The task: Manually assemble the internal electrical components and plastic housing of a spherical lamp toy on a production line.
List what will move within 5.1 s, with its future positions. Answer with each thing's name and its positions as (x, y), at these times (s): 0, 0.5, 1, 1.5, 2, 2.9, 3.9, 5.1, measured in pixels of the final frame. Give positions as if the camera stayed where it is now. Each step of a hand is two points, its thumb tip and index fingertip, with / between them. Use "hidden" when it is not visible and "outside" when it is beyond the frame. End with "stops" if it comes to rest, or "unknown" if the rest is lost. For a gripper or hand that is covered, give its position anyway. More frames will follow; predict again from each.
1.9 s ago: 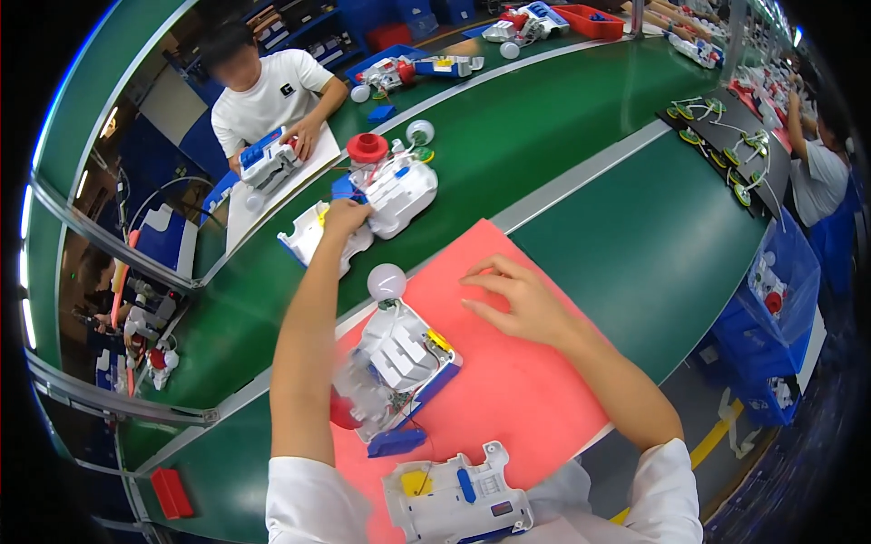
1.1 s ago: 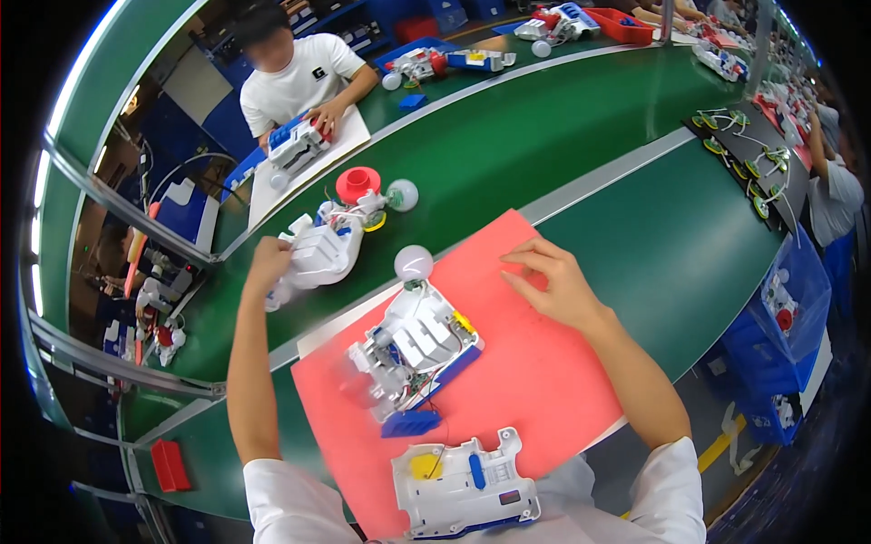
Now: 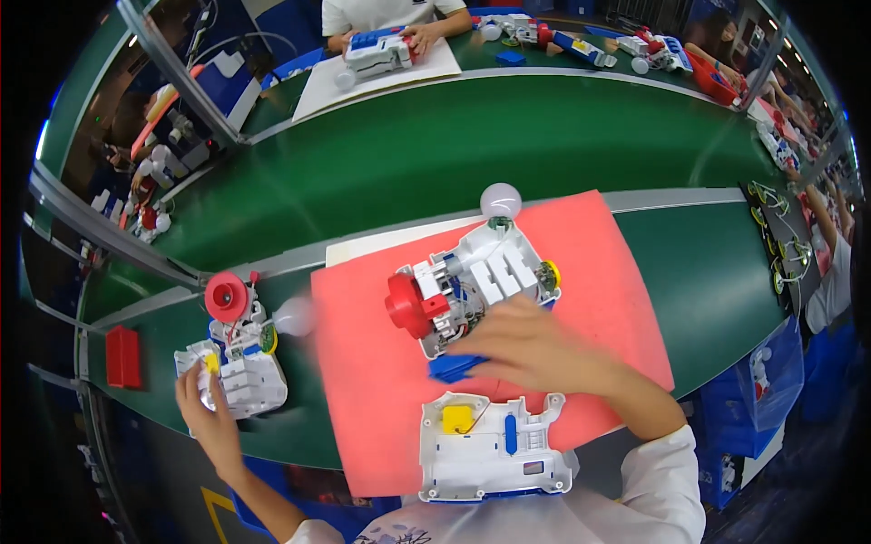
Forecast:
blue square plastic module: (456, 367) (538, 354) (474, 330) (471, 343) (487, 326) (501, 300) (471, 335) (467, 344)
left hand: (221, 384)/(208, 368) (436, 376)/(432, 368) (420, 360)/(430, 340) (445, 374)/(436, 349) (450, 364)/(441, 346) (477, 365)/(487, 331) (442, 367)/(431, 348) (452, 375)/(441, 356)
right hand: (481, 370)/(458, 348) (559, 361)/(537, 344) (499, 327)/(471, 307) (494, 341)/(471, 315) (506, 335)/(495, 312) (529, 307)/(516, 281) (502, 335)/(480, 321) (513, 337)/(483, 333)

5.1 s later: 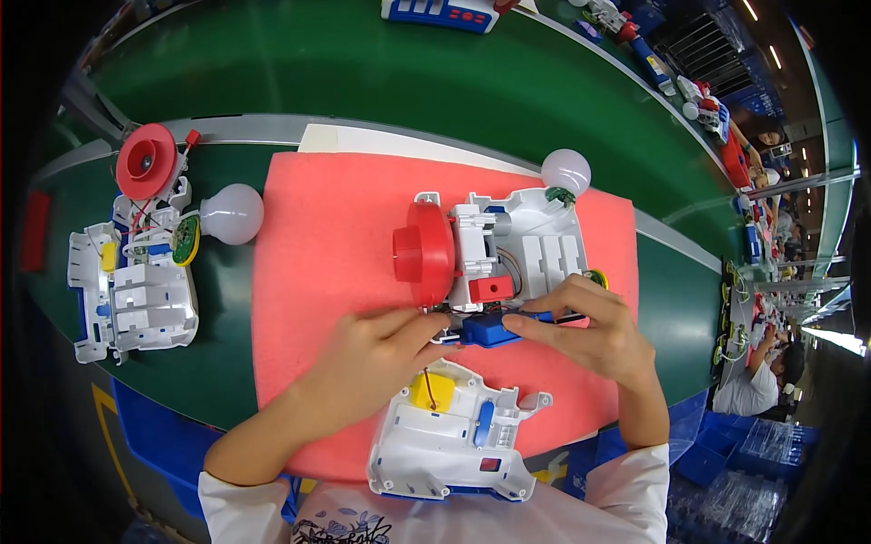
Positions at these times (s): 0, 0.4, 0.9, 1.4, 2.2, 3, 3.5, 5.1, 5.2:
white and blue toy body with bulb and red lens: (504, 258) (504, 258) (504, 258) (504, 258) (504, 258) (504, 258) (504, 258) (476, 279) (471, 305)
white and blue housing cover with yellow insert: (453, 435) (453, 435) (453, 435) (453, 435) (730, 309) (523, 244) (453, 246) (459, 330) (457, 347)
left hand: (444, 355)/(437, 328) (443, 357)/(436, 330) (437, 359)/(433, 331) (405, 376)/(414, 332) (631, 426)/(643, 386) (482, 223)/(504, 179) (444, 158)/(452, 151) (404, 288)/(403, 224) (393, 340)/(399, 244)
right hand: (534, 331)/(511, 319) (530, 335)/(515, 321) (522, 340)/(506, 320) (542, 366)/(536, 338) (660, 378)/(613, 295) (578, 352)/(605, 192) (522, 319)/(465, 203) (516, 294)/(576, 232) (503, 328)/(539, 262)

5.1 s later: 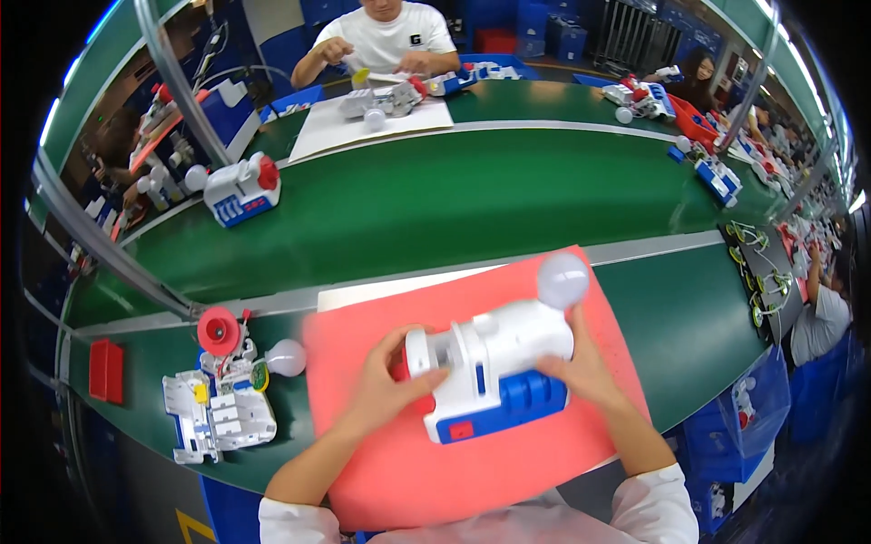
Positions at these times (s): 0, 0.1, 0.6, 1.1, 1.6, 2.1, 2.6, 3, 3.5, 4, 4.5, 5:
white and blue toy body with bulb and red lens: (493, 351) (499, 369) (501, 358) (453, 336) (458, 324) (380, 192) (265, 211) stops
white and blue housing cover with yellow insert: (498, 394) (503, 407) (495, 400) (427, 387) (421, 354) (382, 211) (266, 228) stops
open white toy housing with circuit board: (242, 415) (242, 415) (242, 415) (242, 415) (242, 415) (242, 415) (242, 415) (213, 383) (254, 348) (461, 348) (445, 347) (445, 347)
white and blue housing cover with yellow insert: (189, 415) (189, 415) (189, 415) (189, 415) (189, 415) (189, 415) (189, 415) (183, 401) (229, 430) (527, 463) (491, 454) (491, 454)
white spherical bulb: (286, 358) (286, 358) (286, 358) (286, 358) (286, 358) (286, 358) (286, 358) (286, 358) (286, 358) (286, 358) (328, 284) (534, 241)
red round lens assembly: (219, 330) (219, 330) (219, 330) (219, 330) (219, 330) (219, 330) (219, 330) (219, 330) (207, 309) (391, 350) (382, 341) (341, 353)
yellow disc with green circuit board: (260, 375) (260, 375) (260, 375) (260, 375) (260, 375) (260, 375) (260, 375) (260, 375) (228, 283) (380, 296) stops
left hand: (444, 375)/(432, 332) (448, 416)/(431, 346) (456, 401)/(432, 312) (306, 352)/(363, 288) (330, 291)/(377, 238) (407, 199)/(388, 157) (159, 293)/(144, 280) (177, 403)/(172, 402) (227, 464)/(219, 439) (466, 504)/(482, 487) (380, 370)/(349, 316) (358, 380)/(339, 330)
right hand: (531, 351)/(568, 283) (530, 380)/(547, 320) (485, 366)/(500, 302) (409, 418)/(509, 314) (413, 428)/(513, 326) (412, 389)/(474, 329) (308, 428)/(303, 392) (244, 370)/(249, 359) (285, 308)/(285, 308) (475, 298)/(464, 290) (329, 313)/(334, 267) (513, 263)/(542, 229)

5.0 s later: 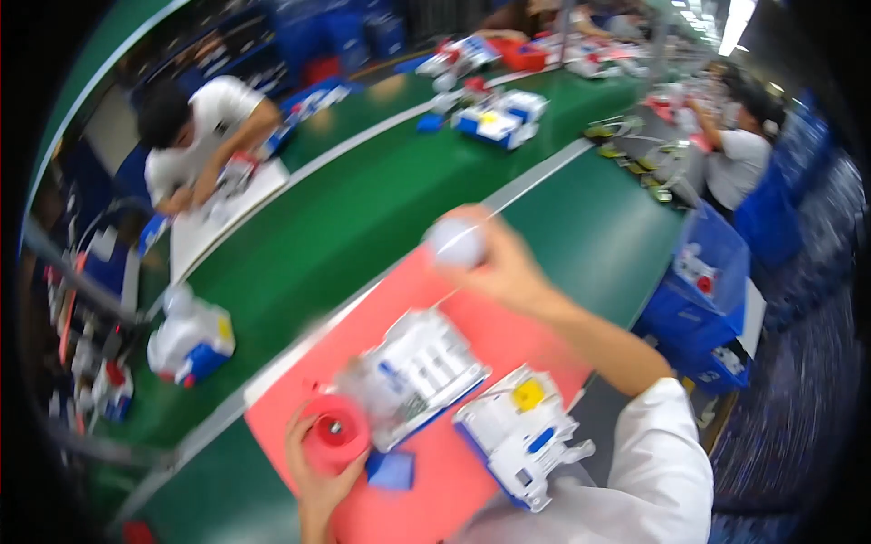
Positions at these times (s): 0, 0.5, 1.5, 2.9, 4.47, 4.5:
white spherical bulb: (456, 243) (546, 225) (493, 282) stops
red round lens assembly: (335, 432) (334, 411) (331, 403) (331, 406) (365, 344) (366, 345)
left hand: (366, 448)/(321, 414) (331, 437)/(283, 398) (349, 429)/(308, 373) (348, 433)/(302, 379) (387, 373)/(329, 318) (387, 374)/(329, 319)
right hand: (442, 269)/(453, 223) (546, 225)/(549, 194) (454, 301)/(437, 294) (445, 366)/(436, 361) (393, 420)/(391, 414) (394, 419)/(392, 413)

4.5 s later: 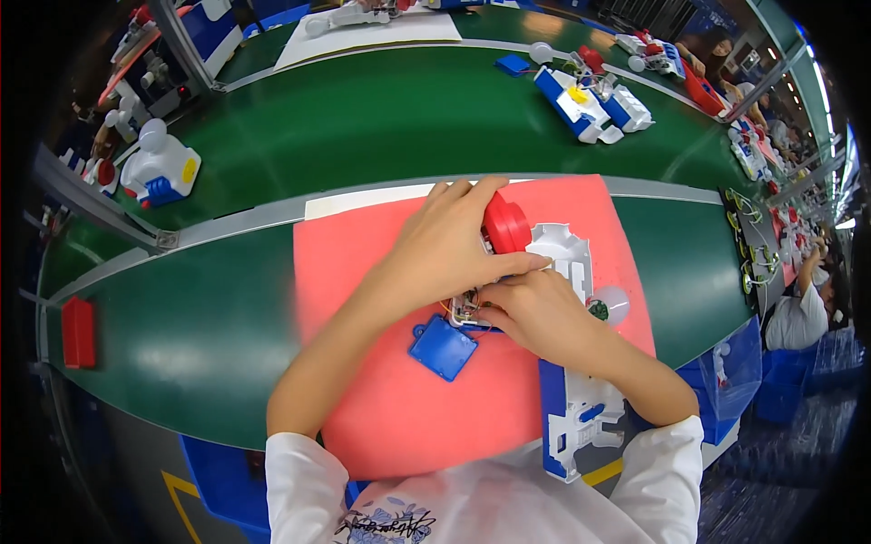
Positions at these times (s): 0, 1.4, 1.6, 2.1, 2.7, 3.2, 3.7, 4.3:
open white toy housing with circuit board: (547, 272) (539, 266) (535, 268) (527, 272) (518, 273) (510, 270) (509, 273) (512, 264)
red round lens assembly: (505, 226) (504, 212) (498, 213) (486, 212) (488, 219) (479, 217) (476, 219) (474, 228)
left hand: (536, 264)/(495, 178) (500, 249)/(477, 179) (493, 248)/(476, 182) (470, 246)/(474, 185) (462, 253)/(469, 196) (455, 240)/(458, 198) (449, 241)/(450, 199) (452, 249)/(447, 188)
right hand: (491, 313)/(489, 306) (498, 299)/(486, 290) (497, 297)/(493, 289) (497, 292)/(487, 287) (499, 283)/(487, 281) (484, 277)/(480, 275) (483, 287)/(474, 283) (485, 288)/(481, 281)

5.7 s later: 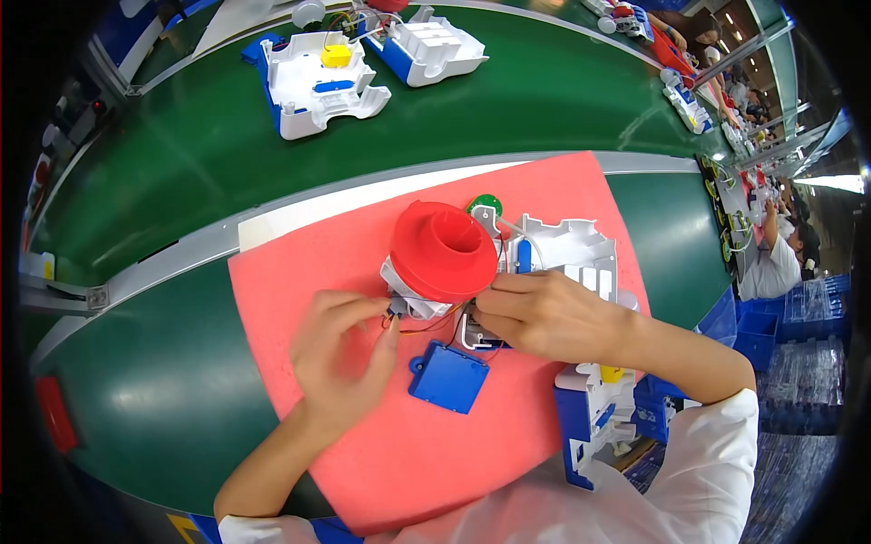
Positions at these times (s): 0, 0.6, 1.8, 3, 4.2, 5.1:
open white toy housing with circuit board: (551, 276) (579, 287) (688, 306) stops
white spherical bulb: (626, 302) hidden (631, 312) (676, 295) (587, 317) hidden
red round lens assembly: (442, 253) (442, 253) (402, 250) (498, 265) stops
blue square plastic module: (449, 378) (449, 378) (449, 378) (449, 378) (452, 410) (646, 431)
yellow disc with green circuit board: (486, 208) (486, 208) (486, 208) (589, 372) (636, 271) (681, 275)
left hand: (389, 327)/(383, 305) (392, 323)/(381, 290) (451, 303)/(411, 199) (560, 361)/(570, 344) (505, 469)/(522, 440) (651, 462)/(681, 439)
right hand: (507, 326)/(495, 317) (539, 323)/(530, 307) (612, 338)/(616, 283) (645, 350)/(670, 260) (573, 369)/(620, 267) (721, 255)/(704, 242)

